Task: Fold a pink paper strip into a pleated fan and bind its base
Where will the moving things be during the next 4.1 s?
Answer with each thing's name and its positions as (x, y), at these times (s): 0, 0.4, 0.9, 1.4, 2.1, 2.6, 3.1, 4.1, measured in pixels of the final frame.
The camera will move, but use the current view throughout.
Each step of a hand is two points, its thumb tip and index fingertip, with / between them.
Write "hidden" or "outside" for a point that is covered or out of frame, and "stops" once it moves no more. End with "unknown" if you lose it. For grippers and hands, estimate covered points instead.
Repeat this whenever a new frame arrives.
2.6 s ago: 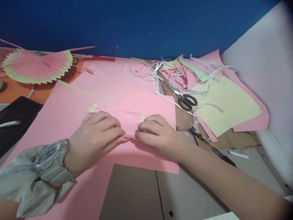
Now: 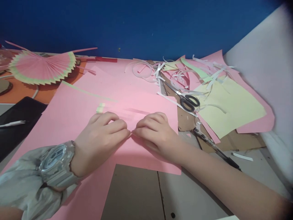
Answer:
pleated pink paper strip with yellow-green edges: (128, 122) (129, 120) (129, 119) (128, 120) (134, 117) (133, 117) (130, 117) (126, 123)
large pink sheet with a green edge: (69, 137) (69, 137) (69, 137) (69, 137) (69, 137) (69, 137) (69, 137) (37, 136)
left hand: (124, 133)/(125, 136) (127, 133)/(127, 134) (123, 133)/(123, 132) (124, 132)/(124, 133) (122, 129)/(122, 127) (120, 129)/(118, 124) (112, 122)/(117, 120) (109, 145)/(110, 141)
right hand: (136, 135)/(134, 134) (136, 135)/(133, 133) (136, 135)/(136, 132) (141, 131)/(138, 132) (147, 129)/(144, 130) (152, 125)/(144, 126) (158, 124)/(150, 125) (144, 135)/(140, 135)

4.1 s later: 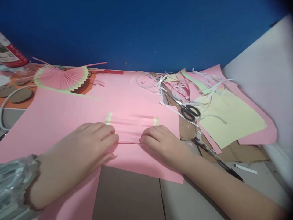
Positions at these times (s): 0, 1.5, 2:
large pink sheet with a green edge: (54, 139) (60, 130) (60, 130)
left hand: (114, 151)/(116, 147) (100, 146)/(112, 148) unknown
right hand: (146, 142)/(143, 142) (163, 147)/(155, 148) (160, 147)/(154, 147)

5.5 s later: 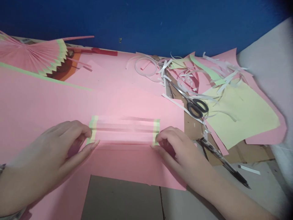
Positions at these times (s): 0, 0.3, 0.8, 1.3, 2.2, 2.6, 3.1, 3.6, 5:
pleated pink paper strip with yellow-green edges: (125, 133) (125, 133) (126, 133) (123, 190) (129, 174) (131, 172) (132, 167) (129, 160) (130, 156)
left hand: (93, 143)/(87, 139) (90, 145)/(104, 145) (99, 148)/(105, 144) (81, 154)/(70, 174) (127, 157)/(121, 155) (132, 154)/(127, 156) (111, 150)/(107, 150) (115, 147)/(117, 143) (106, 142)/(114, 138)
right hand: (157, 144)/(158, 145) (158, 154)/(151, 154) (159, 148)/(153, 146) (178, 155)/(178, 161) (144, 157)/(145, 157) (142, 154)/(142, 153) (146, 151)/(151, 148) (146, 143)/(144, 140) (158, 140)/(155, 144)

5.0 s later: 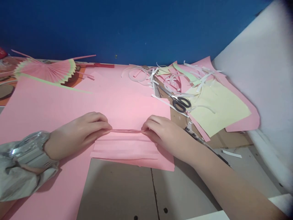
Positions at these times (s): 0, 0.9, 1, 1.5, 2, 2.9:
pleated pink paper strip with yellow-green edges: (125, 143) (125, 138) (124, 138) (122, 134) stops
left hand: (106, 132)/(112, 130) (99, 129)/(104, 127) (98, 129)/(103, 128) (96, 125)/(99, 125) stops
right hand: (148, 130)/(146, 133) (152, 126)/(150, 129) (152, 125)/(150, 128) (155, 127)/(150, 129) (156, 130)/(152, 133) (149, 125)/(147, 126)

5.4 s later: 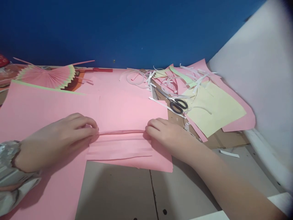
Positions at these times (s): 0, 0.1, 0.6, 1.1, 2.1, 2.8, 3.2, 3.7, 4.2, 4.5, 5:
pleated pink paper strip with yellow-green edges: (120, 144) (120, 145) (124, 139) (128, 132) (126, 129) (124, 125) (124, 126) (125, 126) (125, 124) (125, 128) (125, 132)
large pink sheet with a green edge: (40, 136) (40, 136) (48, 139) (55, 138) (57, 139) stops
left hand: (94, 138)/(98, 138) (96, 139)/(100, 135) (103, 133)/(99, 132) (99, 123)/(100, 120) (99, 122)/(101, 115) (106, 135)/(106, 130) (114, 137)/(114, 132) (108, 135)/(114, 135) (115, 132)/(116, 133) (116, 139)/(117, 138) (115, 140)/(121, 142)
right hand: (153, 133)/(150, 135) (149, 131)/(148, 133) (147, 126)/(150, 128) (155, 114)/(151, 114) (153, 118)/(148, 109) (148, 129)/(141, 124) (141, 132)/(136, 129) (142, 134)/(135, 131) (138, 130)/(136, 131) (139, 136)/(135, 136) (137, 141)/(136, 141)

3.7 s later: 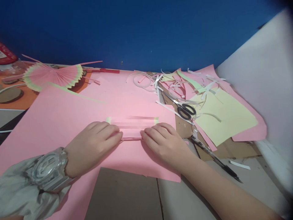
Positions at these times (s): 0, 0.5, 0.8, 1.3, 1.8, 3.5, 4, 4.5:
pleated pink paper strip with yellow-green edges: (131, 130) (132, 128) (132, 131) (131, 136) (132, 136) (131, 140) (130, 140) (131, 136)
left hand: (114, 139)/(120, 139) (122, 136)/(122, 137) (123, 143)/(123, 142) (121, 144)/(127, 147) (123, 144)/(122, 145) unknown
right hand: (149, 139)/(141, 136) (145, 135)/(143, 136) (145, 141)/(141, 141) (143, 146)/(143, 147) (146, 145)/(148, 143) (154, 142)/(156, 149) (159, 141)/(158, 147) (154, 141)/(150, 145)

